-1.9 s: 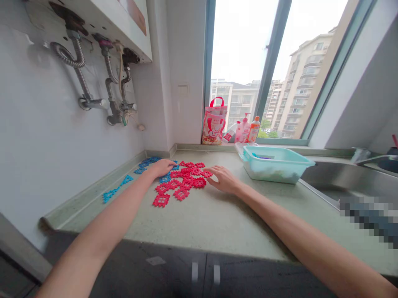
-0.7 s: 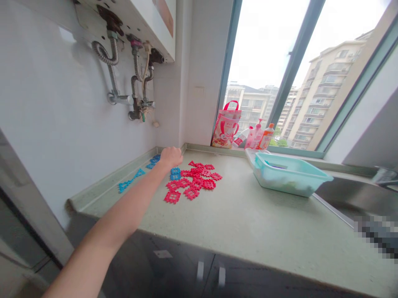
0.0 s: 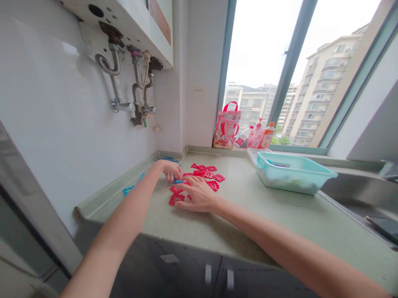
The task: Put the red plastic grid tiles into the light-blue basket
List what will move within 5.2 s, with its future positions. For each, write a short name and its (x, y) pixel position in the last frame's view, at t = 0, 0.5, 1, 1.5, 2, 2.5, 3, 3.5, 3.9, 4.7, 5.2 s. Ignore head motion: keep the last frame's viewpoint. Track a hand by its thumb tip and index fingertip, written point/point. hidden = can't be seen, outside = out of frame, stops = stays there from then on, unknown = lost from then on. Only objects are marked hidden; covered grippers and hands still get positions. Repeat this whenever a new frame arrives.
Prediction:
bunch of red grid tiles: (212, 185) (245, 189) (252, 190) (242, 182) (238, 188) (238, 179) (237, 183) (240, 185) (232, 178) (222, 180) (225, 181)
bunch of red grid tiles: (198, 173) (198, 173) (215, 177) (205, 180) (200, 174) (207, 168) (206, 174) (205, 175) (202, 174) (198, 172) (208, 176)
left hand: (182, 182)/(180, 180) (195, 166)/(193, 164) (218, 180)/(216, 173) (201, 183)/(197, 175) (194, 177)/(193, 172) (209, 171)/(206, 166) (210, 180)/(207, 175) (207, 182)/(205, 176) (203, 178)/(201, 172) (201, 178)/(196, 173) (213, 183)/(209, 178)
right hand: (175, 206)/(172, 189) (215, 197)/(208, 186) (257, 199)/(245, 184) (250, 187)/(245, 181) (245, 193)/(239, 187) (242, 182)/(238, 175) (243, 190)/(237, 183) (244, 191)/(241, 186) (234, 182)/(232, 175) (222, 185)/(220, 180) (223, 185)/(221, 178)

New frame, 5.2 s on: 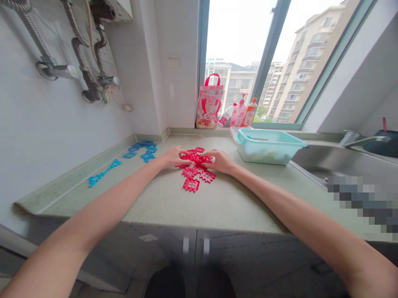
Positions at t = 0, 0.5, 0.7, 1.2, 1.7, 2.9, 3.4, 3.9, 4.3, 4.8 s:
bunch of red grid tiles: (206, 160) (209, 161) (210, 161) (213, 158) (202, 162) (203, 165) (202, 167) (204, 165) (211, 163) (209, 162)
left hand: (192, 163)/(189, 158) (189, 159)/(186, 153) (192, 163)/(191, 156) (190, 171)/(195, 164) (189, 172)/(192, 166) (187, 169)/(189, 162) (194, 170)/(195, 161) (195, 169)/(193, 164) (193, 168)/(191, 163) (189, 170)/(193, 161)
right hand: (203, 163)/(200, 157) (212, 167)/(207, 161) (212, 167)/(207, 160) (215, 164)/(210, 157) (204, 170)/(198, 160) (202, 170)/(203, 166) (202, 174)/(199, 165) (200, 170)/(197, 166) (206, 166)/(207, 166) (206, 165)/(199, 159)

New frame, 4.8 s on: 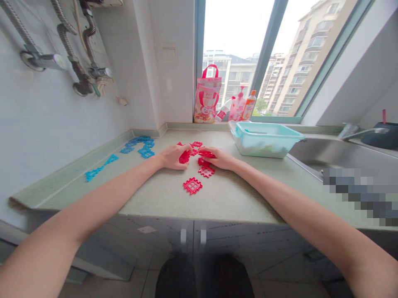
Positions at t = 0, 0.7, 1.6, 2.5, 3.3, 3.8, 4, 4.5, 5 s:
bunch of red grid tiles: (206, 156) (209, 157) (233, 127) hidden (260, 132) stops
bunch of red grid tiles: (185, 156) (199, 178) (200, 173) (200, 167) (200, 156) (258, 117) (269, 118) (266, 132) (266, 132)
left hand: (186, 164)/(190, 156) (204, 191)/(204, 181) (205, 183)/(212, 174) (203, 175)/(202, 168) (207, 165)/(208, 141) (187, 151)/(185, 140) (189, 156)/(186, 145) (192, 159)/(192, 147) (192, 156)/(191, 148)
right hand: (203, 159)/(196, 153) (205, 159)/(199, 155) (235, 131)/(228, 122) (240, 125)/(239, 118) (196, 157)/(195, 155) (253, 121)/(255, 116) (263, 124)/(266, 121) (219, 139)/(215, 128) (194, 150)/(193, 145)

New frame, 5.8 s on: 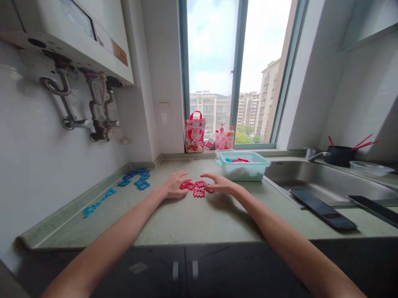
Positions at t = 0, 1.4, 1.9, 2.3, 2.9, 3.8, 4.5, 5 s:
small cluster of red grid tiles: (199, 188) (201, 187) (203, 184) (200, 188) (200, 189) (202, 182) (206, 195) (206, 195)
red square grid tile: hidden (197, 194) (196, 194) (197, 183) (197, 185) (181, 164) (176, 169) (183, 172)
red triangular tile: hidden (177, 186) hidden hidden hidden (176, 184) (175, 187) (192, 185)
left hand: (188, 190)/(191, 182) (185, 177)/(183, 178) (197, 200)/(195, 189) (195, 191)/(197, 179) (194, 181)/(193, 182) (182, 169)/(181, 171) (174, 169)/(174, 172) (181, 174)/(180, 176)
right hand: (205, 188)/(200, 178) (201, 186)/(200, 184) (205, 186)/(204, 183) (201, 187)/(203, 187) (197, 186)/(202, 184) (203, 179)/(201, 178) (178, 189)/(172, 188) (191, 185)/(190, 182)

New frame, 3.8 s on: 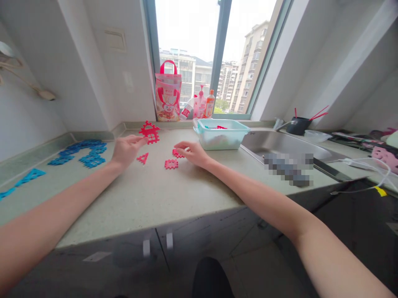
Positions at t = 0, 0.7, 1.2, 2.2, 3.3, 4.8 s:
small cluster of red grid tiles: (177, 154) (176, 170) stops
red square grid tile: (149, 132) (143, 140) (153, 144) (160, 151) (162, 153) (155, 163)
red triangular tile: (143, 158) (142, 162) (163, 157) (169, 152) (168, 154) (169, 162)
left hand: (150, 139)/(149, 141) (139, 139)/(140, 143) (149, 146)/(148, 148) (157, 154)/(157, 156) (158, 157)/(158, 159) (154, 165)/(155, 162)
right hand: (178, 150)/(175, 149) (146, 164)/(139, 163) (163, 158)/(162, 154) (167, 150)/(170, 150) (167, 152)/(169, 152) (174, 161)/(165, 163)

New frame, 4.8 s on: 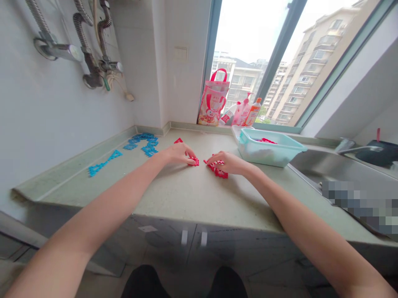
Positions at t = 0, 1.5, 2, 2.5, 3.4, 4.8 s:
red square grid tile: (195, 161) (199, 166) (201, 167) (200, 166) (201, 164) (204, 164)
red triangular tile: (178, 141) (181, 141) (183, 147) (185, 153) (195, 162) (200, 163)
left hand: (196, 164)/(196, 162) (184, 150)/(181, 142) (179, 148)/(175, 150) (185, 154)/(186, 152) (196, 166)/(192, 164) (199, 169)/(198, 161)
right hand: (213, 164)/(205, 164) (204, 165)/(200, 164) (207, 165)/(200, 163) (205, 167)/(201, 167) (202, 164)/(203, 163) (214, 159)/(209, 162)

